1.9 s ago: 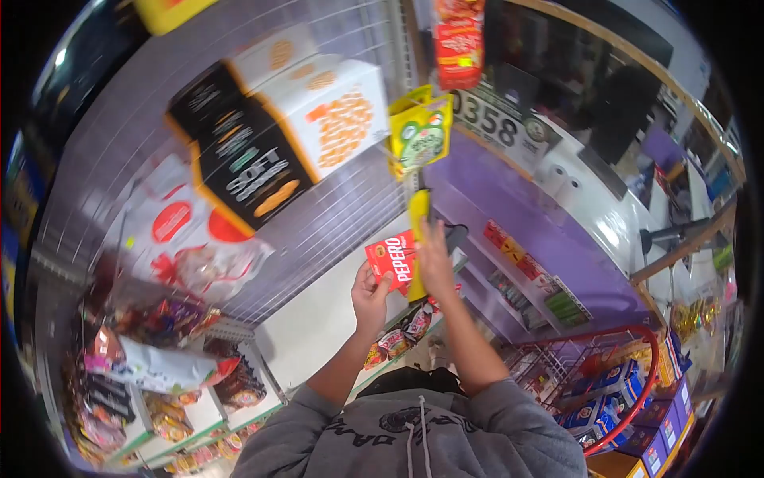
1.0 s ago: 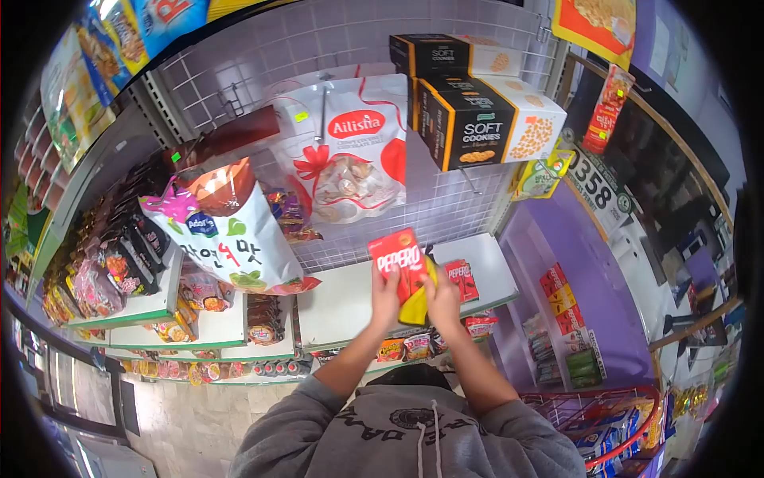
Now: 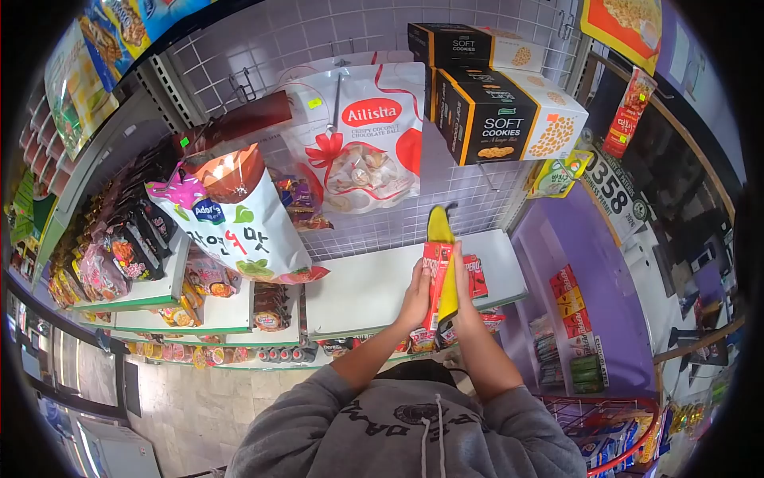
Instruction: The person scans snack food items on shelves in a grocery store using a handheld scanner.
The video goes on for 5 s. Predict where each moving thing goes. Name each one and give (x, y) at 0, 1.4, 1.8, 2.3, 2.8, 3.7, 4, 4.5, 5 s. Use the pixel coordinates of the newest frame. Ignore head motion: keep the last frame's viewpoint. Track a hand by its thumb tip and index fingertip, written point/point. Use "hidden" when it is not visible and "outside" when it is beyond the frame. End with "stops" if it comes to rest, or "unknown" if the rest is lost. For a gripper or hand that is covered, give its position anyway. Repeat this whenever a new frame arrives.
yellow and gray cleaning cloth: (443, 257) (534, 335) (546, 320) (557, 327) (553, 324) (466, 236) (445, 270) (384, 303) (344, 292)
red Pepero box: (436, 281) (468, 273) (474, 271) stops
red Pepero box: (562, 282) (562, 282) (562, 282) hidden hidden (456, 250) (427, 265) (361, 274) (360, 330)
left hand: (426, 269)/(423, 258) (460, 277)/(458, 274) (539, 272)/(548, 257) (563, 276)/(567, 273) (560, 272)/(564, 268) (462, 262)/(460, 248) (425, 278)/(423, 256) (340, 272)/(361, 264) (355, 277)/(370, 258)
right hand: (457, 245)/(436, 250) (541, 325)/(543, 325) (552, 313)/(554, 313) (562, 322)/(564, 322) (560, 319)/(560, 320) (468, 248)/(471, 228) (451, 238)/(447, 237) (387, 273)/(399, 277) (344, 295)/(341, 262)

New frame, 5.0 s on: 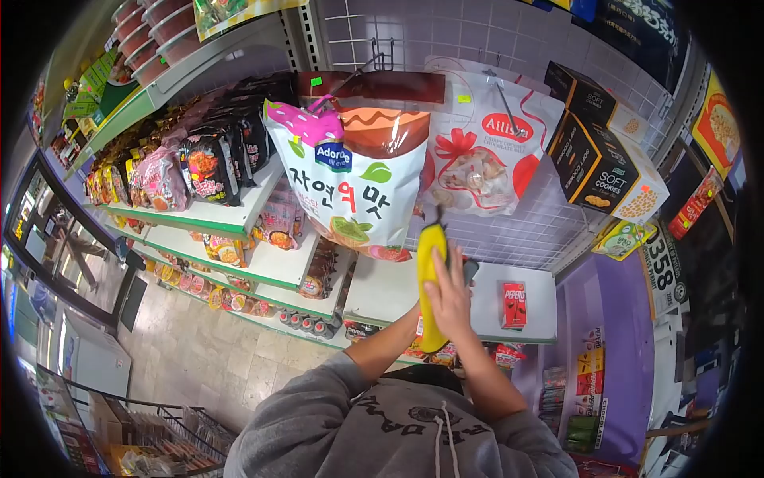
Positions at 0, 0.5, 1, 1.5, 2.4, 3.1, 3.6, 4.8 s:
yellow and gray cleaning cloth: (431, 281) (436, 292) (527, 329) (554, 368) (569, 386) (581, 361) (547, 289) (229, 358)
red Pepero box: (420, 323) (434, 248) (516, 299) stops
white strawberry Pepero box: (593, 337) (593, 337) (593, 337) hidden hidden (593, 319) (533, 291) (244, 393)
left hand: (433, 271)/(452, 258) (440, 263)/(455, 262) (506, 313)/(505, 303) (511, 310)/(505, 301) (595, 335)/(595, 334) (590, 322)/(587, 311) (527, 301)/(524, 282) (219, 369)/(226, 350)
right hand: (430, 283)/(439, 252) (418, 316)/(447, 274) (539, 316)/(542, 317) (565, 360)/(566, 363) (579, 381)/(577, 383) (588, 359)/(586, 360) (546, 284)/(558, 268) (203, 345)/(199, 332)

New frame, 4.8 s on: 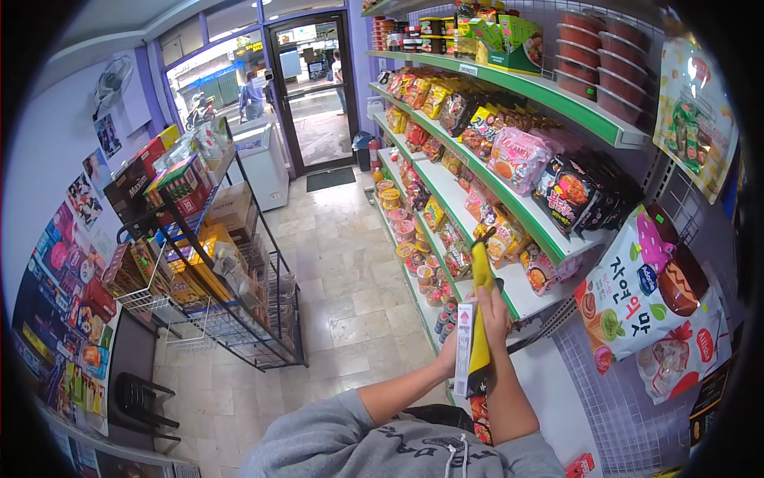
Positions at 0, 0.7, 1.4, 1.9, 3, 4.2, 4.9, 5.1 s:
yellow and gray cleaning cloth: (481, 317) (475, 340) (555, 450) outside outside outside (593, 451) (593, 426)
white strawberry Pepero box: (464, 348) (472, 318) (582, 426) (586, 477) (578, 472) stops
red Pepero box: outside outside outside outside hidden outside (607, 424) (605, 393)
left hand: (463, 315)/(474, 308) (467, 303)/(481, 305) (555, 440)/(556, 437) outside/(568, 477) outside outside (601, 413)/(601, 401) (599, 399)/(604, 389)
right hand: (479, 292)/(477, 278) (463, 333)/(480, 305) (580, 442)/(578, 446) outside outside outside (608, 444)/(604, 454) (591, 424)/(599, 429)

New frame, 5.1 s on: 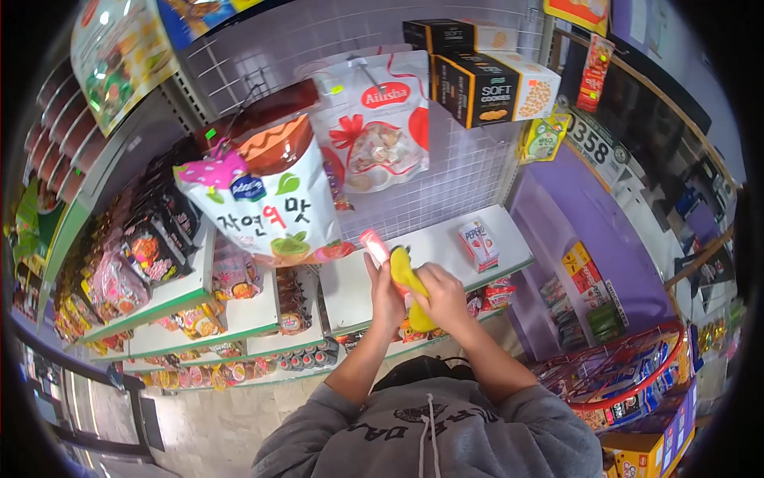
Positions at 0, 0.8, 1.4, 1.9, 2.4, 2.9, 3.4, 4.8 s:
yellow and gray cleaning cloth: (411, 284) (429, 240) (401, 263) (402, 265) (428, 250) (517, 286) (572, 257) (538, 247)
red Pepero box: (378, 253) (417, 279) (426, 291) (429, 292) (444, 289) (475, 255) (486, 239) (484, 238)
yellow Pepero box: (577, 259) (577, 259) (577, 259) (577, 259) (577, 259) (577, 259) (577, 259) (510, 244)
left hand: (382, 265)/(375, 249) (392, 261)/(416, 249) (402, 269)/(427, 261) (403, 265)/(430, 262) (425, 256)/(447, 256) (482, 242)/(470, 248) (492, 230)/(465, 233) (493, 257)/(491, 236)
right hand: (406, 288)/(418, 275) (446, 214)/(445, 187) (409, 268)/(404, 261) (410, 275)/(400, 262) (434, 259)/(428, 248) (521, 275)/(522, 277) (573, 258)/(581, 254) (530, 241)/(522, 226)

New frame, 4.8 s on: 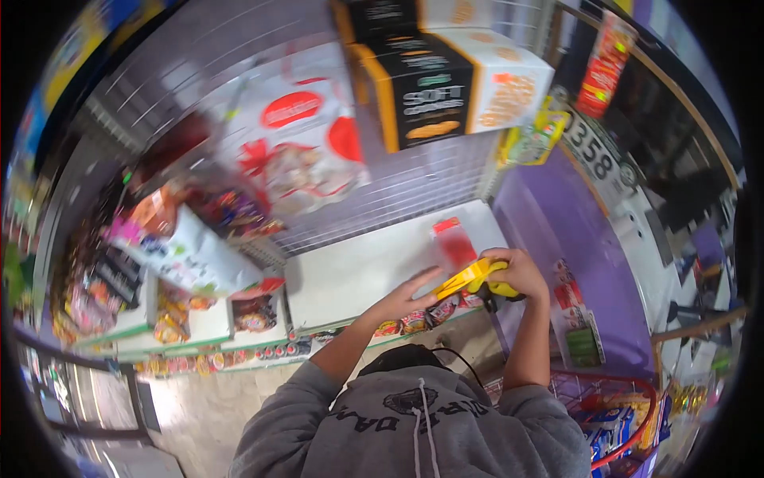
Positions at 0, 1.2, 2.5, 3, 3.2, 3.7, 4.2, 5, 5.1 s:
yellow and gray cleaning cloth: (499, 287) (302, 280) (428, 301) (527, 294) (542, 286) (536, 277) (527, 264) (348, 291) (371, 247)
yellow Pepero box: (466, 277) (335, 340) (390, 267) (412, 269) (415, 265) stops
white strawberry Pepero box: (561, 270) (561, 270) (561, 270) (561, 270) (557, 267) (545, 260) (530, 250) (396, 297) (395, 319)
left hand: (437, 299)/(442, 268) (325, 344)/(345, 321) (378, 259)/(384, 262) (408, 266)/(408, 267) (409, 266)/(408, 263) (398, 278)/(384, 269) (429, 279)/(426, 264) (369, 291)/(396, 289) (370, 295)/(402, 293)
right hand: (490, 278)/(483, 257) (306, 287)/(309, 270) (436, 284)/(420, 287) (530, 287)/(534, 289) (547, 280)/(557, 278) (563, 262)/(566, 262) (529, 263)/(536, 254) (366, 318)/(355, 283) (380, 272)/(380, 235)

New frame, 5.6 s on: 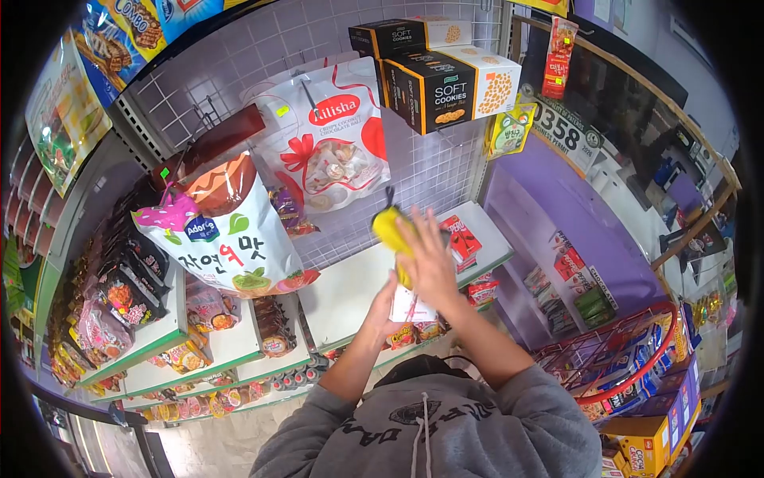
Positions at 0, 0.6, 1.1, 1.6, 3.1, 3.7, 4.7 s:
yellow and gray cleaning cloth: (395, 237) (402, 311) (428, 296) (511, 292) (529, 254) (391, 304) (439, 246)
white strawberry Pepero box: (413, 296) (392, 256) (404, 272) (421, 265) (443, 263) (443, 263) hidden
red Pepero box: (568, 263) (568, 263) (568, 263) (568, 263) (509, 245) (418, 261) (420, 290)
left hand: (391, 270)/(414, 264) (380, 261)/(393, 262) (399, 270)/(401, 281) (419, 271)/(420, 268) (464, 267)/(466, 247) (394, 281)/(415, 272) (415, 299)/(422, 283)
right hand: (399, 256)/(402, 222) (408, 289)/(396, 282) (433, 277)/(420, 285) (513, 278)/(507, 282) (528, 250)/(528, 236) (400, 326)/(381, 305) (439, 259)/(447, 233)

